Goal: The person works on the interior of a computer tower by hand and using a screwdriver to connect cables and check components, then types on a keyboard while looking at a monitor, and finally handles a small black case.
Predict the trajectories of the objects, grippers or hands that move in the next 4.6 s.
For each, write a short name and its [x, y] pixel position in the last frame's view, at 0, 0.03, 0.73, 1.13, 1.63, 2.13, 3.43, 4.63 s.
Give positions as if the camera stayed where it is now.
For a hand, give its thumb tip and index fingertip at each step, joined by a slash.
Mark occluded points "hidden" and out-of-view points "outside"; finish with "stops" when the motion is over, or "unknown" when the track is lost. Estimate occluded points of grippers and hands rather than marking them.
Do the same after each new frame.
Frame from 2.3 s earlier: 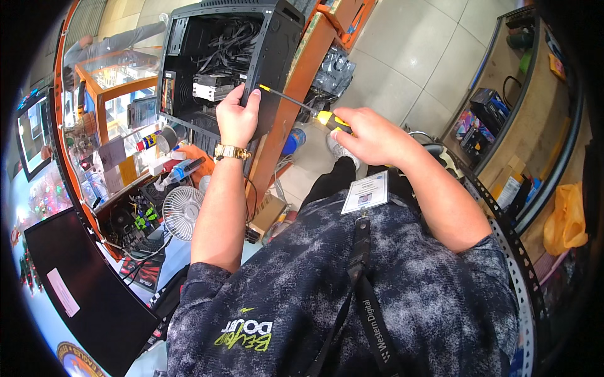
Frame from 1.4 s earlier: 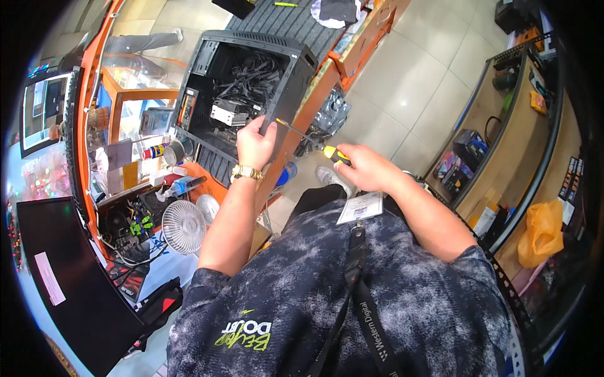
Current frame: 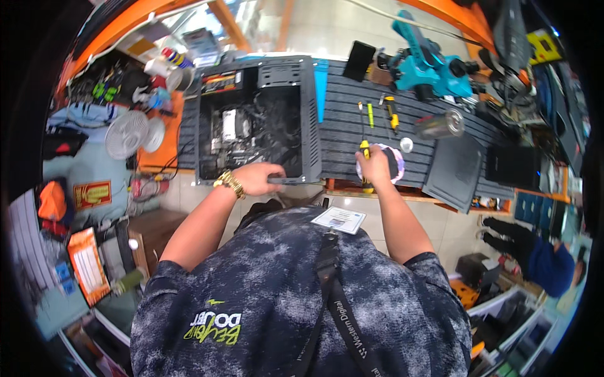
yellow and black long screwdriver: [364, 146] [364, 144] [362, 134] stops
black flat drive power cable: hidden hidden hidden [282, 150] [298, 139] [293, 135] [294, 152] [286, 167]
left hand: [280, 189]/[282, 178] [280, 189]/[281, 179] [289, 186]/[285, 179] [279, 158]/[276, 158] [302, 142]/[304, 151] [296, 138]/[295, 144] [295, 142]/[295, 149] [267, 163]/[282, 165]
right hand: [357, 154]/[368, 150] [357, 150]/[368, 147] [341, 135]/[345, 124] [305, 123]/[299, 119] [306, 140]/[308, 140] [300, 137]/[292, 129] [290, 159]/[294, 155] [298, 170]/[299, 174]

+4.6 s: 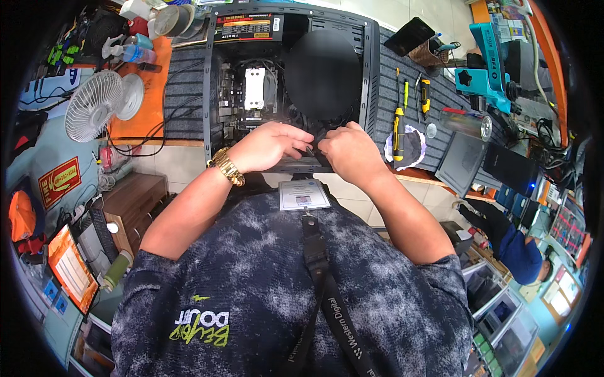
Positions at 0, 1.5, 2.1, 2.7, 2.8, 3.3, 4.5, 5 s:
black flat drive power cable: [316, 147] [330, 156] [331, 155] [331, 154] [331, 154] [330, 154] [334, 154] [336, 148]
left hand: [293, 141]/[310, 143] [323, 171]/[317, 167] [324, 169]/[317, 165] [323, 168]/[316, 163] [323, 167]/[315, 164] [322, 169]/[314, 166] [323, 174]/[314, 168] [325, 166]/[317, 161]

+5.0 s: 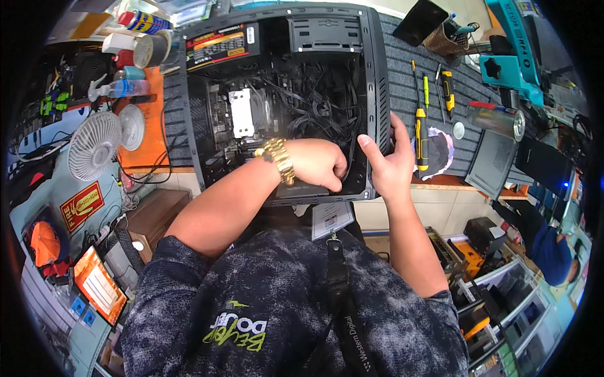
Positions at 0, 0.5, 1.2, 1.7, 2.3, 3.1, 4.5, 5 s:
thin black data cable: hidden [301, 88] [323, 106] [322, 136] [353, 143] [331, 168] [337, 175] [336, 177]
left hand: [336, 188]/[328, 182] [278, 86]/[277, 88] [307, 103]/[309, 96] [294, 161]/[309, 147] [330, 161]/[345, 150] [310, 151]/[324, 156] [329, 185]/[326, 182] [327, 184]/[320, 178]
right hand: [360, 139]/[383, 115] [359, 133]/[380, 112] [358, 132]/[381, 109] [356, 139]/[374, 109] [357, 139]/[355, 130] [343, 166]/[340, 154] [353, 140]/[360, 114] [355, 139]/[358, 114]

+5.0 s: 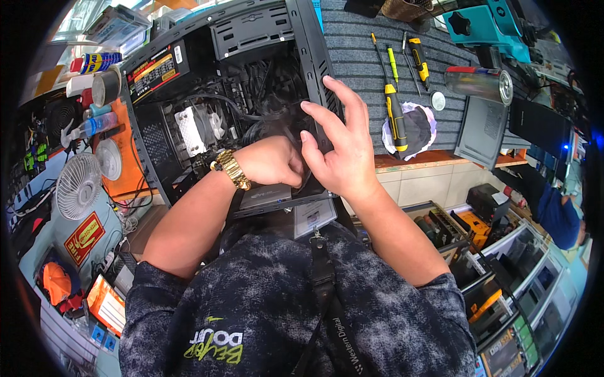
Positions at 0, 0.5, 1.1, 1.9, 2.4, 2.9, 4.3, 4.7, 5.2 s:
left hand: [296, 183]/[289, 178] [297, 183]/[295, 182] [303, 185]/[290, 181] [259, 170]/[257, 162] [161, 116]/[158, 112] [180, 85]/[180, 84] [174, 85]/[177, 86] [150, 91]/[151, 83] [206, 187]/[147, 171]
right hand: [310, 134]/[306, 106] [309, 137]/[307, 106] [315, 135]/[305, 106] [327, 118]/[354, 72] [340, 123]/[357, 101] [330, 91]/[376, 85] [320, 102]/[363, 89] [317, 92]/[350, 82] [294, 72]/[309, 52]

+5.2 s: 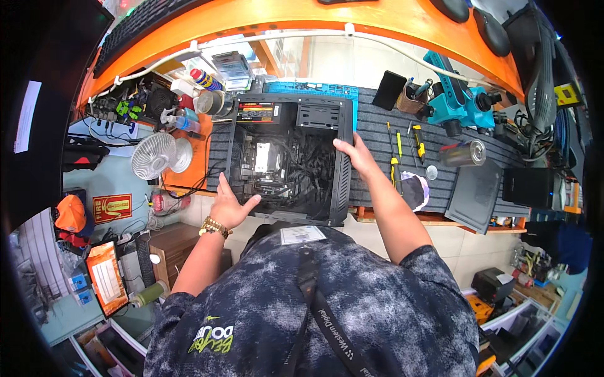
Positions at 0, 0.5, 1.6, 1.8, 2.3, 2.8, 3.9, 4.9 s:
left hand: [257, 199]/[217, 173] [256, 206]/[212, 173] [140, 97]/[137, 93] [127, 35]/[116, 31] [143, 21]/[131, 19] [151, 16]/[143, 10] [140, 16]/[136, 11] [144, 15]/[139, 10]
right hand: [334, 140]/[346, 131] [332, 133]/[352, 125] [374, 17]/outside outside outside [210, 3]/outside outside [184, 2]/outside

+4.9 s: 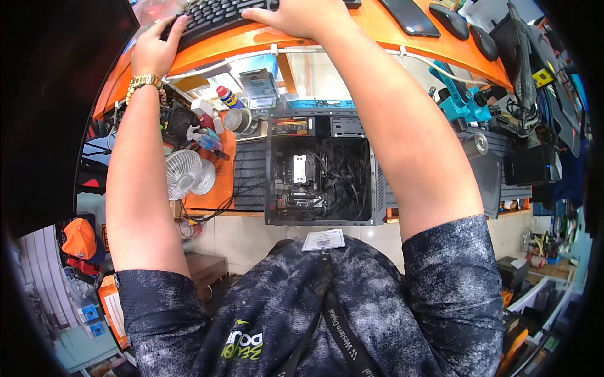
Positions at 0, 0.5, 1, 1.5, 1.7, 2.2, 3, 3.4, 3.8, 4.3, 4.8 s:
left hand: [184, 22]/[173, 18] [179, 20]/[171, 16] [179, 20]/[171, 16] [178, 19]/[170, 15] [179, 19]/[170, 14] [181, 19]/[170, 15] [181, 19]/[170, 14] [183, 19]/[171, 15] [183, 20]/[171, 16] [186, 19]/[173, 15] [200, 20]/[179, 17]

